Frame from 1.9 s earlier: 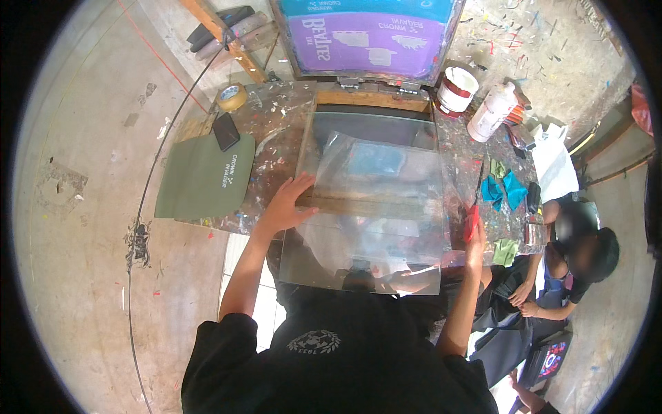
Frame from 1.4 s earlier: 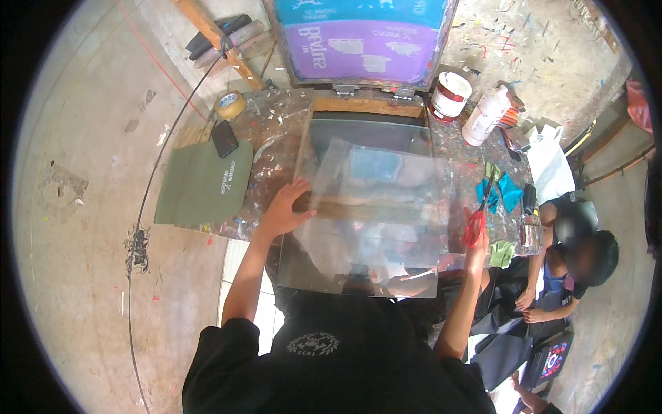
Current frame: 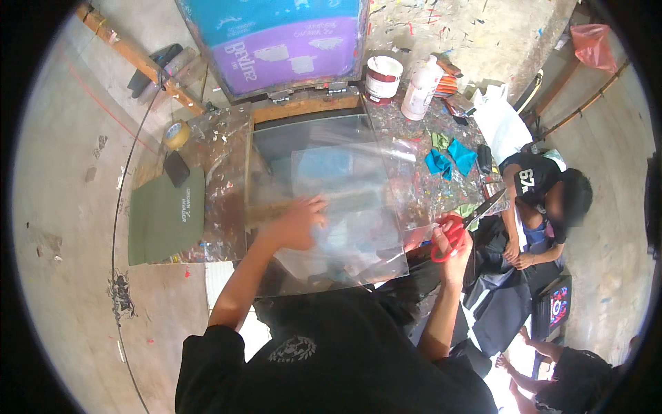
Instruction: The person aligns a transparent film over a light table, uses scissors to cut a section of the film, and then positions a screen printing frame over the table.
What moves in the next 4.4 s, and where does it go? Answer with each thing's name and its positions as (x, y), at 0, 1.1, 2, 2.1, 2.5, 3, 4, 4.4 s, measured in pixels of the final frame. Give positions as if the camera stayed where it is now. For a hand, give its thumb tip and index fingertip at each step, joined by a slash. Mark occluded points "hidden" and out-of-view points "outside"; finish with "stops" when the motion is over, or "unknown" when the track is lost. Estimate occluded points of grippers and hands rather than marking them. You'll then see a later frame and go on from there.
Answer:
red-handled scissors: (463, 224) (439, 285) (417, 296) (417, 294) (415, 291) (416, 291) (418, 294) (421, 296)
transparent plastic film sheet: (357, 197) (360, 213) (376, 219) (377, 220) (385, 222) hidden hidden (382, 222)
left hand: (314, 243)/(325, 221) (407, 251)/(425, 229) unknown
right hand: (437, 231)/(443, 222) (426, 288)/(424, 295) (410, 294)/(401, 296) (409, 293)/(399, 295) (405, 290)/(397, 294) (407, 290)/(398, 294) (411, 294)/(402, 301) (412, 297)/(407, 310)

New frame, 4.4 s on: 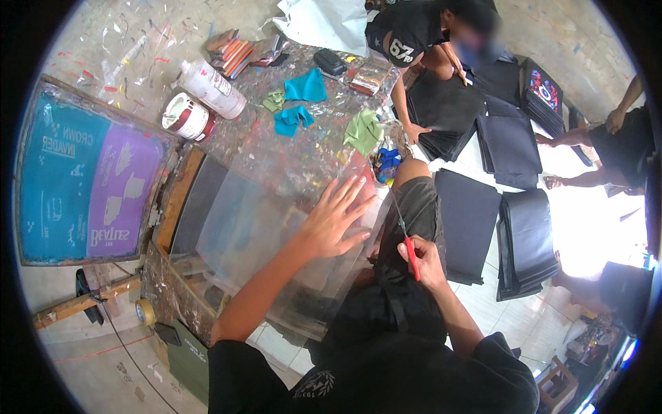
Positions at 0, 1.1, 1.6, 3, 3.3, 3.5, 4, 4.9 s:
red-handled scissors: (405, 235) (410, 226) (411, 224) (412, 222) (412, 222) (412, 222) (416, 221) (421, 218)
right hand: (398, 246)/(407, 258) (401, 240)/(418, 246) (403, 240)/(417, 244) (403, 240)/(419, 242) (403, 239)/(419, 242) (403, 238)/(419, 243) (407, 231)/(419, 242) (413, 228)/(420, 242)

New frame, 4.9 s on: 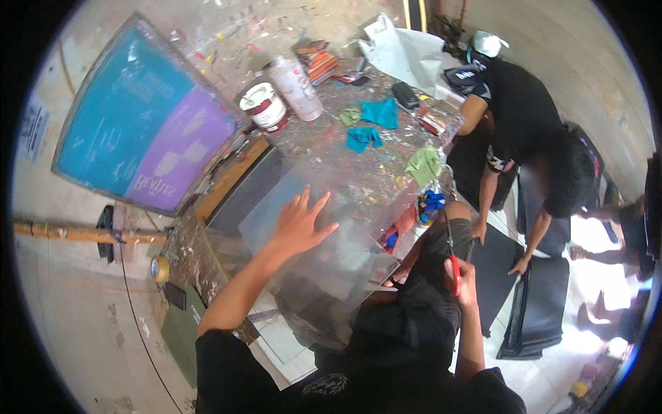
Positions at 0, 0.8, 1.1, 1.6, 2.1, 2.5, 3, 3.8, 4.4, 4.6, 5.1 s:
red-handled scissors: (453, 255) (459, 258) (459, 259) (460, 261) (472, 250) (470, 247) (416, 255) (391, 257) (452, 250) (439, 261) (424, 268)
transparent plastic film sheet: (336, 230) (332, 216) (335, 221) (334, 232) (380, 235) (364, 224) (321, 250) (308, 265) (348, 246) stops
left hand: (334, 227)/(326, 193) (309, 246)/(294, 215) (336, 260)/(313, 232) (349, 264)/(345, 231) (333, 233)/(329, 217) (335, 213)/(335, 209) (263, 238)/(266, 245) (309, 176)/(294, 173) (383, 211)/(378, 188) (389, 222)/(390, 191) (386, 238)/(392, 205)
right hand: (444, 261)/(447, 277) (455, 261)/(456, 277) (457, 264)/(456, 279) (456, 268)/(450, 276) (471, 260)/(459, 260) (455, 262)/(456, 257) (394, 274)/(399, 260) (393, 256)/(370, 268) (440, 256)/(432, 259) (429, 268)/(420, 272) (421, 274)/(405, 275)

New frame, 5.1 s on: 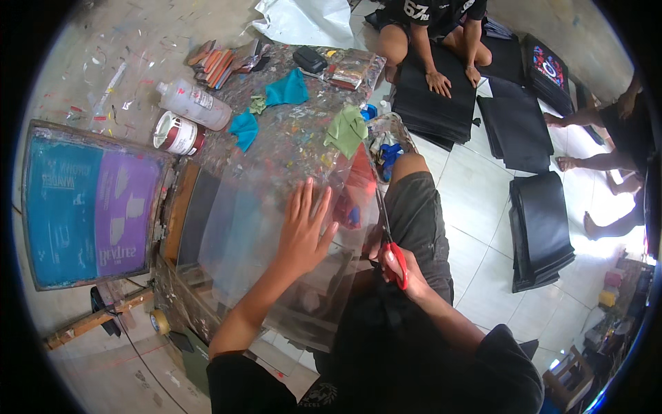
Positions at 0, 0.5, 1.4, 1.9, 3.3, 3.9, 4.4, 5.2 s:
right hand: (387, 252)/(374, 253) (382, 251)/(374, 263) (379, 247)/(372, 261) (382, 247)/(375, 258) (396, 245)/(386, 260) (382, 249)/(378, 267) stops

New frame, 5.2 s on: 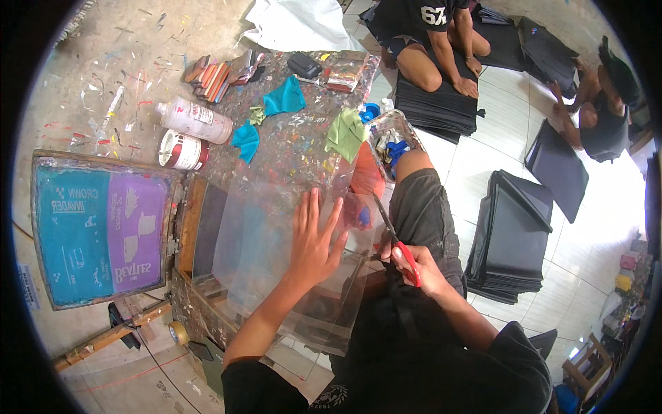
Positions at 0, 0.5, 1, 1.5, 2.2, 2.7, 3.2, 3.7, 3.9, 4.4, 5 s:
red-handled scissors: (396, 241) (405, 238) (411, 234) (411, 233) (410, 232) (410, 210) (393, 197) (386, 193) (386, 193) (366, 190) (291, 169)
transparent plastic film sheet: (300, 257) (300, 258) (300, 257) (300, 257) (300, 257) (300, 259) (307, 251) (305, 251) (305, 252) (304, 264) (208, 289)
left hand: (345, 233)/(340, 199) (344, 234)/(340, 199) (345, 235)/(340, 199) (344, 235)/(339, 200) (344, 235)/(340, 200) (304, 219)/(278, 186) (273, 216)/(237, 204) (274, 221)/(239, 215) (274, 226)/(241, 218) (256, 210)/(253, 201) (127, 307)/(118, 292)
right hand: (394, 248)/(388, 265) (402, 246)/(400, 262) (409, 242)/(421, 261) (410, 241)/(422, 257) (409, 241)/(425, 255) (399, 224)/(404, 233) (382, 216)/(384, 216) (374, 211)/(377, 211) (373, 213)/(375, 211) (351, 226)/(348, 213) (280, 235)/(268, 215)

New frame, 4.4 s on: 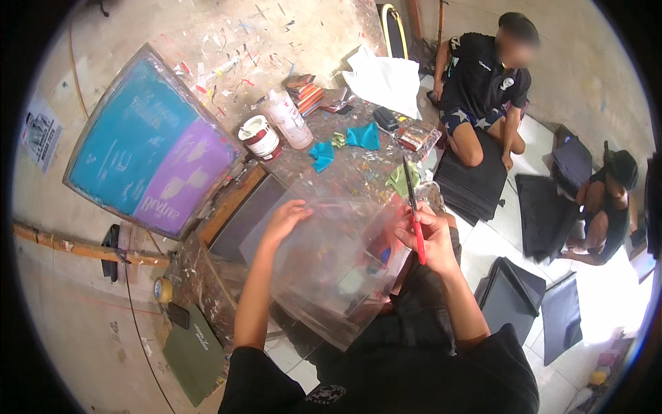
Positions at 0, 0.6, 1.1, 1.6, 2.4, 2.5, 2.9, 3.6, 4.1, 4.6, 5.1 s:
red-handled scissors: (415, 212) (402, 163) (390, 179) (435, 253) (428, 274) (423, 275) (418, 276) (415, 274) (416, 272) (419, 275) (442, 261)
transparent plastic film sheet: (336, 264) (283, 229) (275, 257) (315, 252) (318, 250) (317, 248) (320, 243) (319, 243) (319, 243) (319, 244) (312, 256)
left hand: (308, 210)/(304, 205) (165, 220)/(162, 204) (311, 321)/(318, 307) (379, 298)/(377, 278) (400, 261)/(399, 237) (400, 260)/(399, 237) (401, 260)/(401, 238) (397, 265)/(403, 238) (397, 263)/(405, 237) (397, 263)/(406, 237) (401, 269)/(394, 238)
right hand: (395, 235)/(397, 225) (373, 203)/(374, 185) (373, 198)/(376, 188) (419, 262)/(421, 263) (417, 279)/(417, 293) (414, 279)/(414, 296) (410, 278)/(411, 297) (408, 277)/(410, 293) (408, 276)/(411, 292) (411, 278)/(415, 294) (430, 268)/(433, 272)

